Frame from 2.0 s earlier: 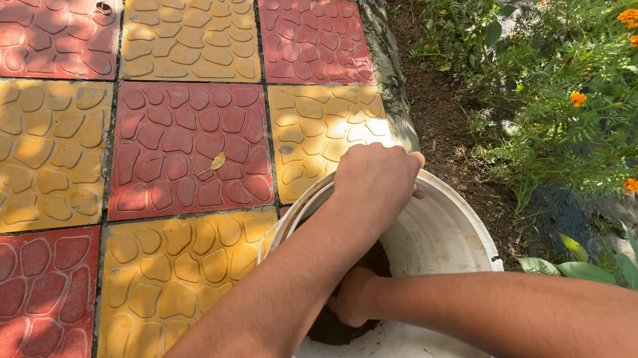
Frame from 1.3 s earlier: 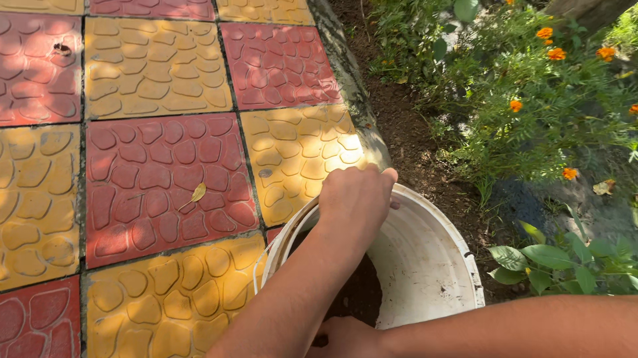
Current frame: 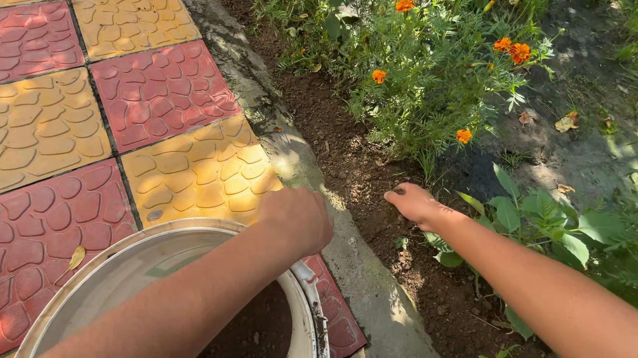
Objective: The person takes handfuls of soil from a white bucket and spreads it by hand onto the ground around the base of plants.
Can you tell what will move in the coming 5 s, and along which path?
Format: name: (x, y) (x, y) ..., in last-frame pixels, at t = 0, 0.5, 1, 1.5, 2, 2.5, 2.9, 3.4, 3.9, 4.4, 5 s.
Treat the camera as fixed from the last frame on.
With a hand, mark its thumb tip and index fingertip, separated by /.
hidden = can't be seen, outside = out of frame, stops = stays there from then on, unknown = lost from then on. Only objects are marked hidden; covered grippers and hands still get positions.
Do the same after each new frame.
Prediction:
white plastic bucket: (179, 316) (179, 316) (179, 316) (179, 316) (179, 316) (179, 316) (179, 316) (179, 316) (179, 316) (221, 317) (215, 319)
left hand: (319, 221)/(309, 222) (326, 216)/(316, 216) (327, 199)/(317, 204) (289, 174)/(288, 179) (294, 171)/(293, 175) (294, 171)/(293, 174) (292, 169)/(292, 172) (297, 163)/(295, 175) (278, 174)/(278, 174) (242, 208)/(228, 192) (230, 192)/(222, 199)
right hand: (390, 191)/(401, 191) (407, 224)/(410, 225) (399, 192)/(397, 185) (407, 226)/(409, 221) (399, 177)/(393, 176) (407, 209)/(413, 208) (399, 191)/(394, 185) (396, 186)/(397, 172) (337, 180)/(341, 174) (296, 307)/(296, 301) (273, 337)/(287, 335)

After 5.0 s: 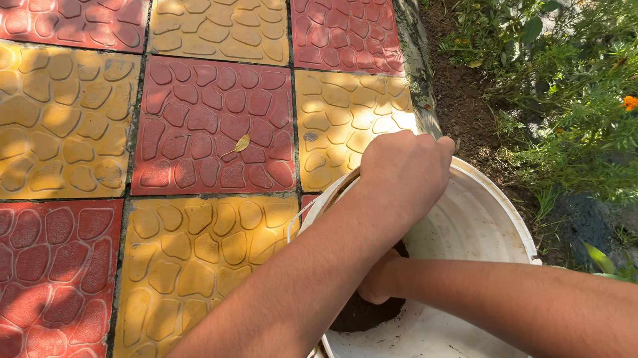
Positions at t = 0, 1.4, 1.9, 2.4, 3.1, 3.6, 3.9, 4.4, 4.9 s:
white plastic bucket: (417, 268) (403, 206) stops
handful of dark soil: hidden (421, 294) (584, 260) (547, 223) (536, 149) (519, 200) hidden hidden hidden
left hand: (436, 161)/(424, 164) (446, 179)/(443, 148) (522, 169)/(472, 183) (521, 190)/(475, 200) (531, 197)/(487, 203) (518, 182)/(483, 188) (516, 185)/(480, 192) stops
right hand: (354, 296)/(360, 299) (401, 291)/(414, 306) (575, 231)/(558, 235) (539, 216)/(539, 223) (526, 148)/(518, 142) (520, 199)/(513, 195) (527, 234)/(518, 234) (557, 217)/(547, 213) (556, 209)/(545, 207)

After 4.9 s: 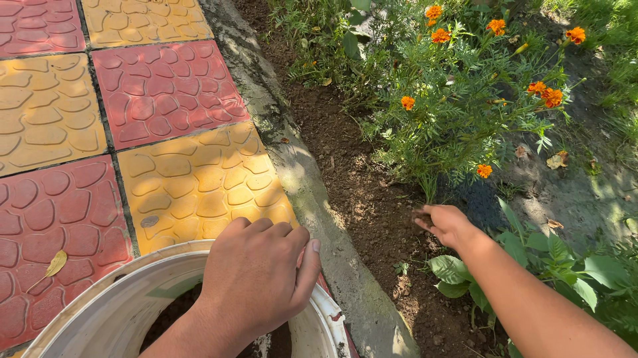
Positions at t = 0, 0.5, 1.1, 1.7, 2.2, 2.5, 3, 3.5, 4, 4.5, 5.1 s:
white plastic bucket: (189, 323) (189, 323) (189, 323) (218, 348) (244, 332) (257, 326) (276, 312) (290, 303) (295, 310) (273, 317) (226, 317)
handful of dark soil: hidden hidden hidden hidden hidden hidden hidden hidden outside outside (420, 228)
left hand: (315, 244)/(290, 261) (317, 245)/(292, 262) (319, 246)/(294, 254) (182, 258)/(179, 224) (191, 253)/(183, 246) (195, 249)/(180, 244) (204, 241)/(175, 233) (205, 238)/(182, 231) (215, 244)/(192, 235) (204, 243)/(177, 234) (282, 238)/(258, 247)
right hand: (427, 206)/(420, 207) (418, 193)/(421, 191) (390, 177)/(385, 165) (263, 314)/(257, 301) (246, 280)/(233, 275) (217, 297)/(208, 291) outside/(230, 357) outside outside outside (415, 196)/(402, 209)

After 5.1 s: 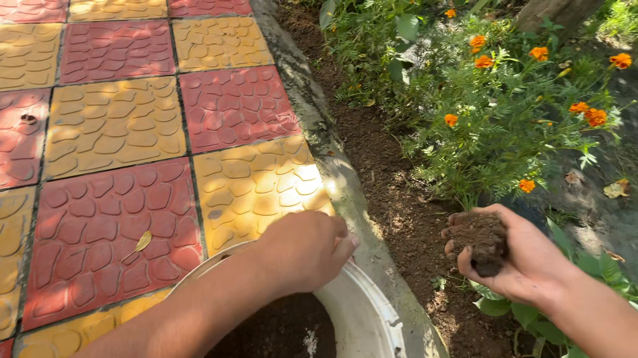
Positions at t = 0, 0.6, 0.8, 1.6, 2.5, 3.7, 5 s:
handful of dark soil: (478, 240) (444, 217) (436, 217) (435, 233) hidden hidden hidden
left hand: (356, 234)/(331, 242) (317, 199)/(304, 202) (328, 217)/(311, 215) (338, 218)/(319, 213) (337, 212)/(322, 209) stops
right hand: (474, 209)/(460, 221) (444, 202)/(442, 211) (432, 200)/(432, 209) (429, 222)/(433, 219) (470, 226)/(473, 226) (434, 248)/(428, 251) (427, 268)/(424, 267)

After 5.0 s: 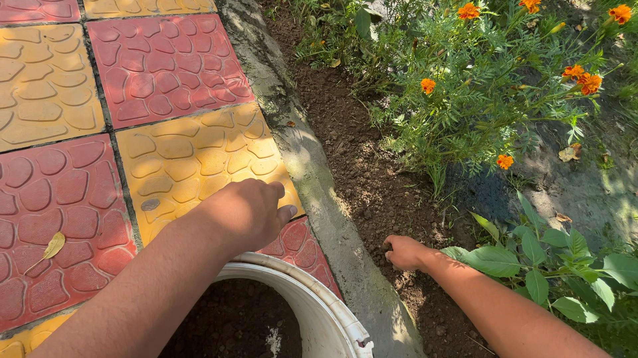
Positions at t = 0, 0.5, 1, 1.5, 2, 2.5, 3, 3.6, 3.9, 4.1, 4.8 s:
white plastic bucket: (239, 326) (239, 326) (239, 326) (239, 326) (264, 326) (284, 331) (281, 324) (234, 288) (163, 215) (145, 200) (155, 186)
handful of dark soil: hidden hidden hidden hidden hidden hidden hidden outside (177, 223) (149, 170) (185, 67)
left hand: (288, 208)/(271, 202) (289, 207)/(272, 202) (280, 196)/(266, 196) (269, 158)/(260, 173) (173, 274)/(207, 234) (192, 264)/(218, 233) (148, 276)/(186, 249) (121, 225)/(135, 196) (17, 119)/(33, 99) outside/(14, 84) (88, 98)/(110, 80)
right hand: (388, 251)/(385, 249) (389, 214)/(384, 206) (403, 169)/(404, 166) (380, 189)/(363, 172) (213, 340)/(228, 320) outside/(237, 336) outside (193, 316)/(183, 352) (155, 175)/(143, 202) (126, 123)/(117, 151) outside/(165, 32)

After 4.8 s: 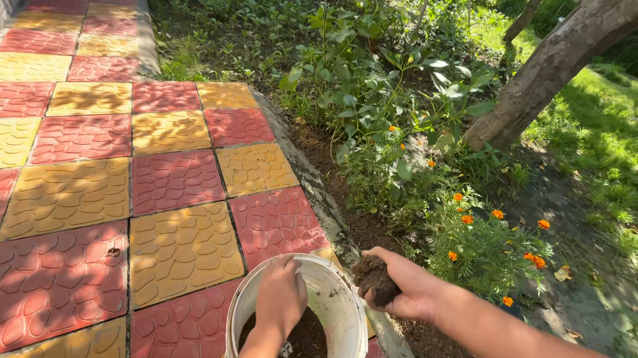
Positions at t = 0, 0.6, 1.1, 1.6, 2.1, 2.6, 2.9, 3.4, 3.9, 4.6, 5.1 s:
white plastic bucket: (297, 316) (284, 318) (284, 318) (284, 318) (284, 318) (284, 318) (284, 318) (284, 318) (284, 318) (307, 316) (310, 309)
handful of dark soil: (375, 279) (409, 256) (406, 279) hidden hidden hidden hidden hidden hidden hidden hidden
left hand: (294, 274)/(298, 261) (329, 249)/(327, 249) (334, 240)/(328, 247) (330, 244)/(321, 250) (328, 247)/(321, 247) (328, 247)/(320, 246) (329, 247)/(320, 246) (331, 244)/(322, 245) (329, 236)/(321, 239) (286, 254)/(279, 249) (280, 245)/(280, 247)
right hand: (360, 249)/(362, 262) (404, 242)/(402, 248) (402, 265)/(407, 275) (423, 316)/(421, 315) (423, 301)/(417, 307) (399, 268)/(405, 265) (395, 252)/(395, 252) (384, 230)/(388, 236) (387, 225)/(391, 226) (291, 321)/(292, 316) outside

